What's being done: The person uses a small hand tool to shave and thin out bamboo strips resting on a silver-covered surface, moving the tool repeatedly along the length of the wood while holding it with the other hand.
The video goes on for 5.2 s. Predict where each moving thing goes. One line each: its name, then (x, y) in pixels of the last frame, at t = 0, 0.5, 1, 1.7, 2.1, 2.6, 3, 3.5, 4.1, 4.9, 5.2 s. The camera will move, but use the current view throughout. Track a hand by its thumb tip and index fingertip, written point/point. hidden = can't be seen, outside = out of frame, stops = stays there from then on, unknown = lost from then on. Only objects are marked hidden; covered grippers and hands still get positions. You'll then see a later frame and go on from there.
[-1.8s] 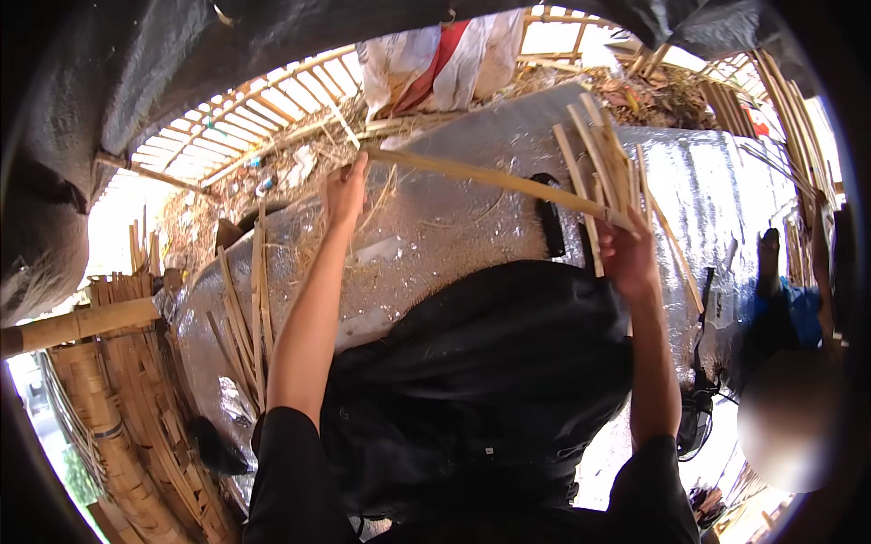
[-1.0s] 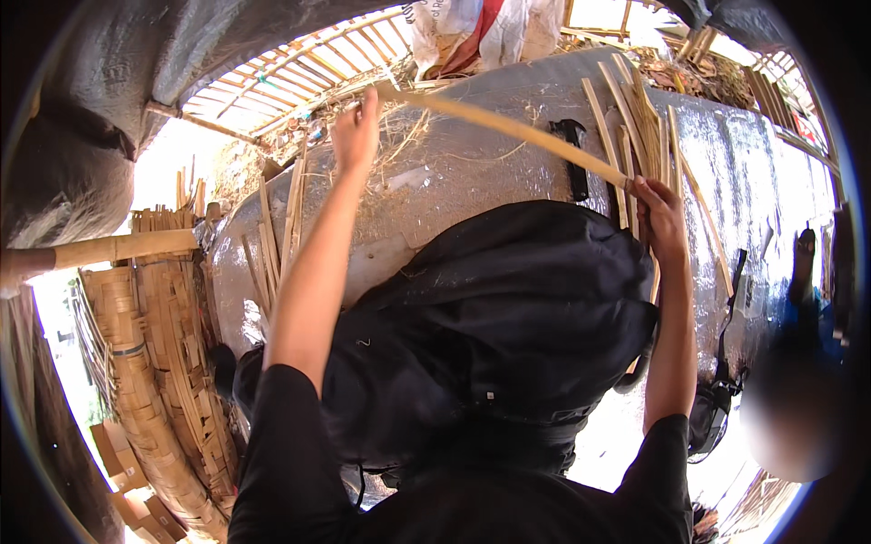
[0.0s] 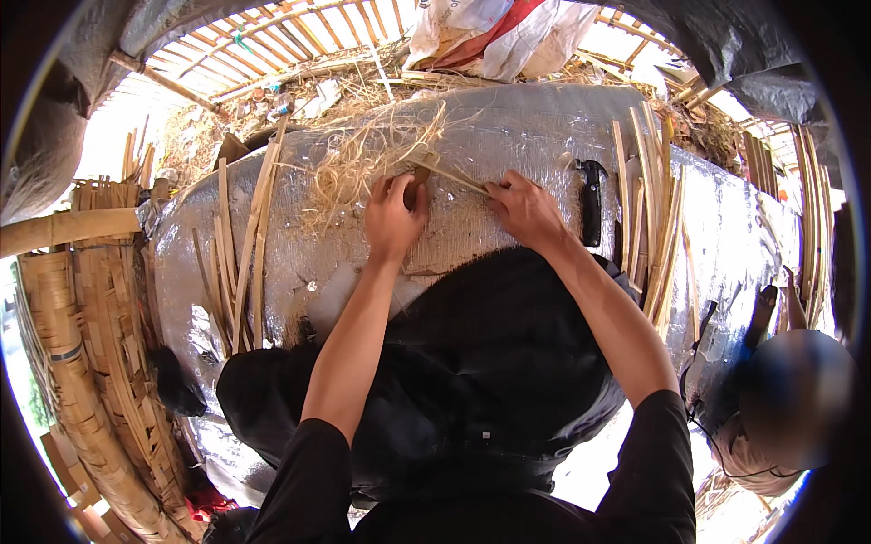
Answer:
long flat bamboo strip: (512, 201) (515, 219) (510, 222) (504, 222) (502, 219) (506, 224) (516, 232) (524, 244) (518, 233) (555, 231) (569, 223)
machete with dark blade: hidden hidden hidden hidden hidden hidden hidden (611, 256) (607, 245) (637, 250) (693, 284)
left hand: (420, 189)/(412, 181) (427, 186)/(419, 178) (428, 189)/(422, 173) (426, 197)/(417, 174) (421, 204)/(418, 181) (432, 190)/(415, 179) (434, 202)/(432, 171) (426, 207)/(424, 171) (427, 198)/(428, 166) (432, 201)/(430, 169) (435, 200)/(433, 168)
right hand: (492, 206)/(488, 189) (494, 207)/(497, 202) (499, 223)/(491, 192) (465, 206)/(453, 184) (481, 211)/(458, 189) (477, 219)/(457, 189) (473, 216)/(462, 189) (623, 339)/(622, 333) (578, 380)/(593, 362) (644, 365)/(637, 371) (676, 344)/(678, 348)

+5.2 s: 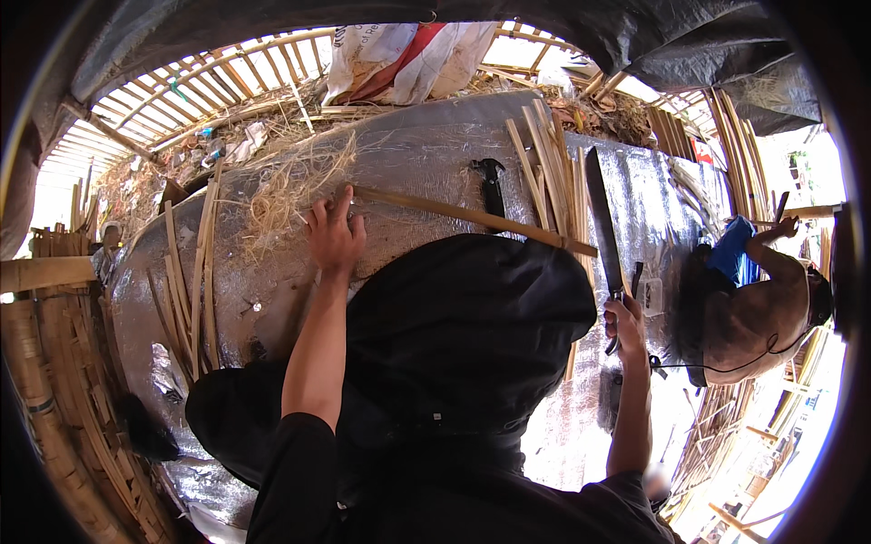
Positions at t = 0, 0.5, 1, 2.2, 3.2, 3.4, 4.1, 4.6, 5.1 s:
long flat bamboo strip: (476, 216) (471, 222) (467, 221) (421, 231) (417, 228) (415, 224) stops
machete with dark blade: (607, 245) (621, 221) (590, 203) (430, 191) (403, 171) stops
left hand: (354, 216)/(349, 188) (363, 204)/(347, 188) (375, 192)/(345, 181) (353, 215)/(330, 197) (341, 216)/(330, 205) (344, 214)/(333, 201) (348, 215)/(340, 189) (345, 212)/(331, 185) (346, 212)/(328, 186)
right hand: (606, 304)/(609, 307) (604, 282)/(605, 283) (571, 258)/(572, 253) (496, 193)/(490, 172) (420, 173)/(405, 154) (372, 211)/(358, 190) (382, 213)/(364, 193) (380, 207)/(357, 191) (387, 211)/(371, 192)

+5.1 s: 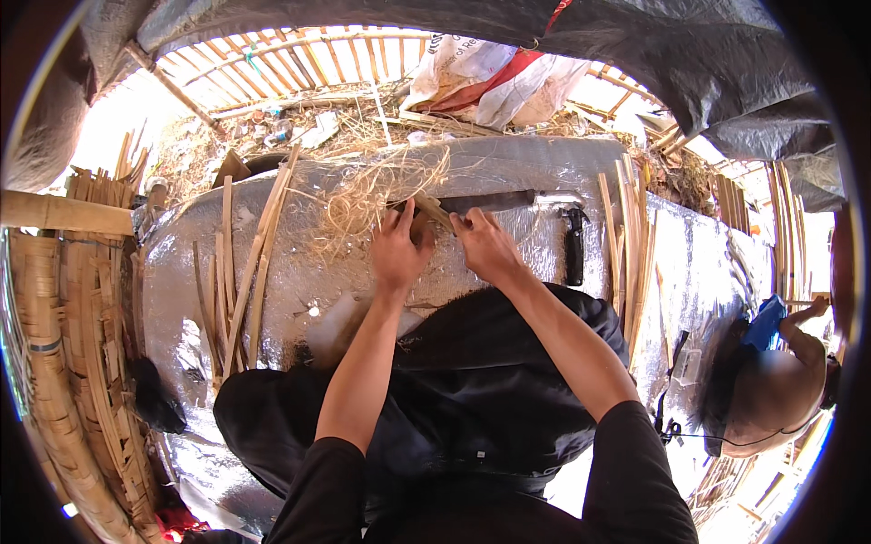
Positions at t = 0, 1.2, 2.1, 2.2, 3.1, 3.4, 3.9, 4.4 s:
long flat bamboo strip: (494, 256) (497, 255) (508, 276) (498, 266) (508, 270) (514, 270) (508, 268) (497, 262)
flat bamboo strip: (350, 311) hidden (370, 295) (372, 282) (378, 292) (383, 282) (374, 284) (381, 285)
left hand: (425, 231)/(413, 200) (434, 243)/(432, 211) (445, 246)/(436, 221) (444, 239)/(434, 221) (467, 234)/(441, 220) (471, 236)/(449, 224) (464, 238)/(447, 222) (470, 243)/(458, 221)
right hand: (468, 240)/(455, 216) (474, 250)/(459, 218) (482, 245)/(487, 207) (557, 234)/(568, 206) (690, 358)/(689, 364) (697, 362)/(698, 363) (614, 242)/(605, 241) (444, 204)/(445, 199)

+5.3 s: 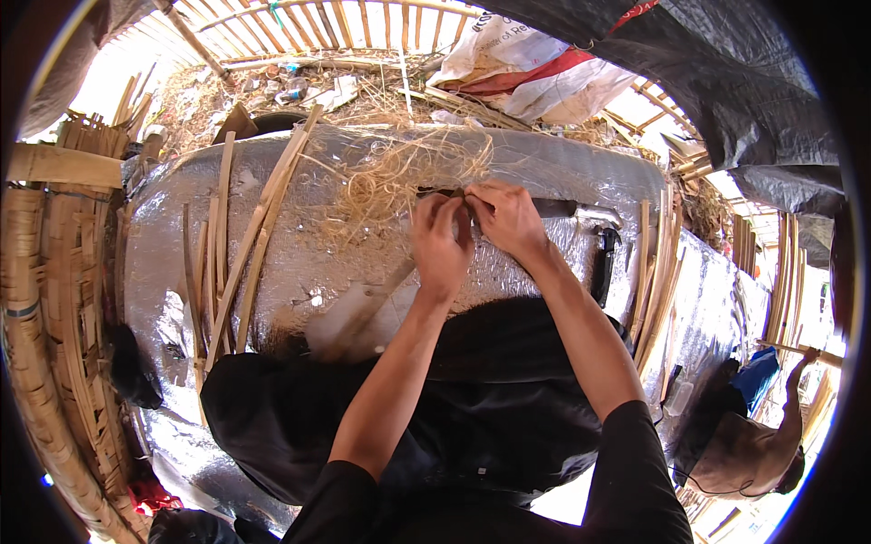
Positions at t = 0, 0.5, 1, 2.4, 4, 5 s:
long flat bamboo strip: (520, 265) (520, 265) (519, 263) (533, 272) (492, 232) (486, 226)
small black claw hammer: (603, 265) (603, 265) (603, 265) (604, 265) (503, 201) (499, 199)
left hand: (462, 215)/(463, 199) (461, 203)/(462, 196) (460, 201)/(459, 198) (463, 202)/(461, 200) (463, 206)/(460, 203) (463, 195)/(463, 193)
right hand: (471, 198)/(469, 192) (471, 197)/(468, 194) (469, 192)/(476, 202) (592, 267)/(613, 261) (490, 209)/(512, 198) (492, 201)/(511, 199)

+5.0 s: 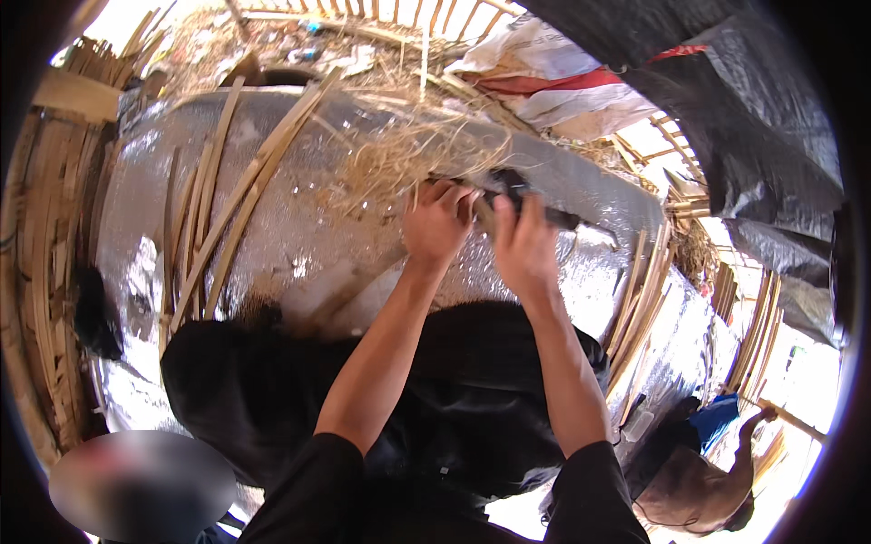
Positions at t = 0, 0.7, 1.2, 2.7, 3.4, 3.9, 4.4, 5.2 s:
long flat bamboo strip: (489, 223) (494, 223) (489, 225) (517, 264) (516, 260) (500, 224) (510, 242) (524, 261)
small black claw hammer: (516, 200) (525, 193) (520, 201) (578, 199) (564, 201) (512, 222) (538, 202) (552, 181)
left hand: (471, 187)/(471, 185) (470, 189)/(469, 188) (468, 192)/(466, 191) (467, 200)/(462, 185) (460, 207)/(456, 184) (467, 213)/(460, 185) (483, 204)/(465, 167) (484, 205)/(463, 167)
right hand: (503, 200)/(521, 201) (486, 203)/(507, 201) (496, 203)/(516, 195) (545, 209)/(546, 211) (531, 204)/(538, 207) (500, 227)/(522, 221) (515, 203)/(528, 203) (526, 185)/(536, 197)

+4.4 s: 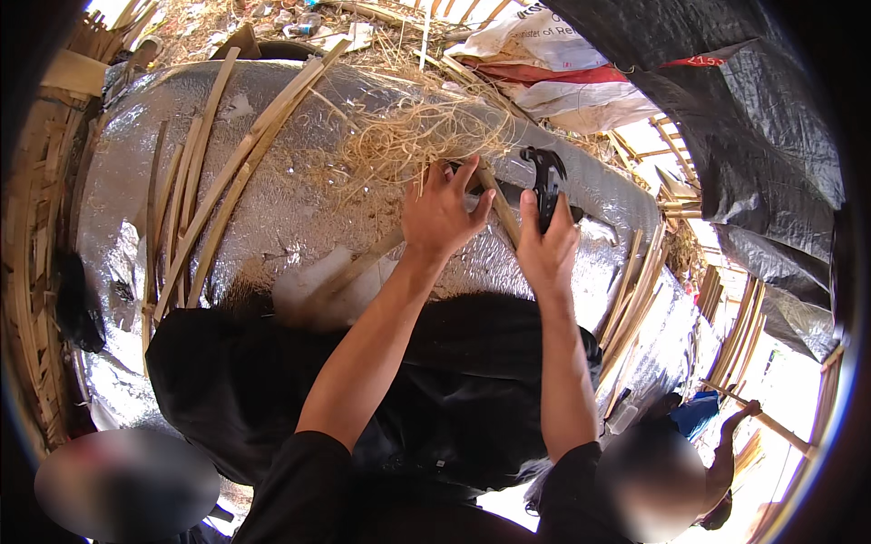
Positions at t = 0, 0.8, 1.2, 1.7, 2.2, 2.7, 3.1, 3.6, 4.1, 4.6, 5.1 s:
long flat bamboo strip: (514, 235) (527, 255) (518, 240) (505, 215) (516, 233) (525, 237) (509, 226) (504, 215) (519, 247) (534, 221) (536, 218)
small black claw hammer: (547, 197) (566, 178) (561, 189) (523, 188) (514, 190) (519, 197) (536, 183) (524, 182) (542, 194) (550, 216) (556, 212)
left hand: (488, 194)/(473, 155) (489, 195)/(471, 155) (491, 197)/(473, 158) (488, 193)/(471, 157) (491, 195)/(473, 160) (487, 196)/(476, 156) (483, 193)/(471, 154) (486, 196)/(467, 158) (468, 189)/(459, 168) (494, 159)/(480, 167) (510, 131)/(499, 136)
right hand: (524, 196)/(536, 197) (540, 180)/(548, 193) (527, 192)/(535, 198) (510, 190)/(525, 195) (507, 190)/(527, 195) (508, 193)/(527, 194) (516, 187)/(531, 188) (503, 187)/(524, 192) (518, 196)/(540, 200) (521, 229)/(547, 218) (538, 213)/(555, 219)

